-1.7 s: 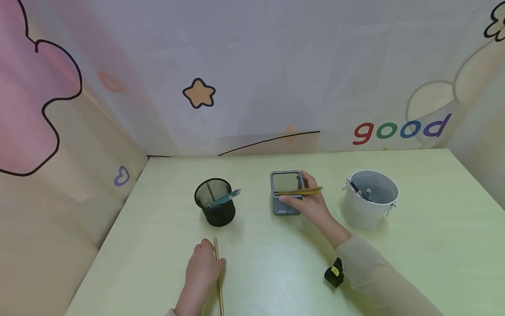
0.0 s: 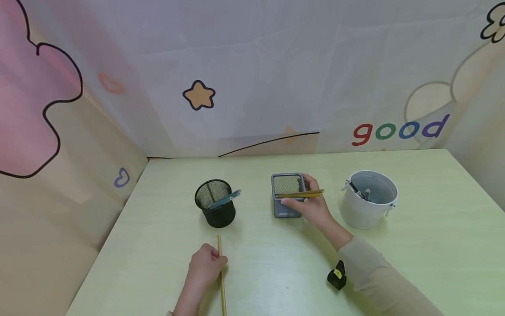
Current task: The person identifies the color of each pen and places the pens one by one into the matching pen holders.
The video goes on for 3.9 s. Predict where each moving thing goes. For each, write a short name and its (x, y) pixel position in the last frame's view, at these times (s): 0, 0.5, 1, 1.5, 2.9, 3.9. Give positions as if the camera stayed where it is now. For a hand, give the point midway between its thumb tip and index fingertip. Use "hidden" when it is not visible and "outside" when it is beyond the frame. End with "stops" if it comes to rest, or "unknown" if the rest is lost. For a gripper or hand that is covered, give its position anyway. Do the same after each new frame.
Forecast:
yellow pen: (222, 276) (230, 275) (238, 273) (240, 269) (241, 234) (241, 214)
left hand: (226, 250) (234, 250) (241, 250) (243, 245) (237, 225) (239, 211)

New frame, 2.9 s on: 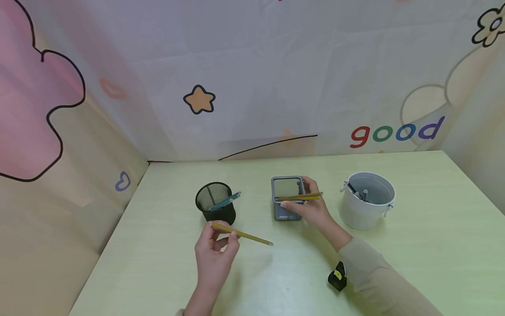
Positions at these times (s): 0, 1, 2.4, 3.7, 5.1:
yellow pen: (241, 234) (241, 214) (284, 198) (288, 198) (289, 198)
left hand: (237, 227) (239, 212) (270, 196) (274, 196) (275, 196)

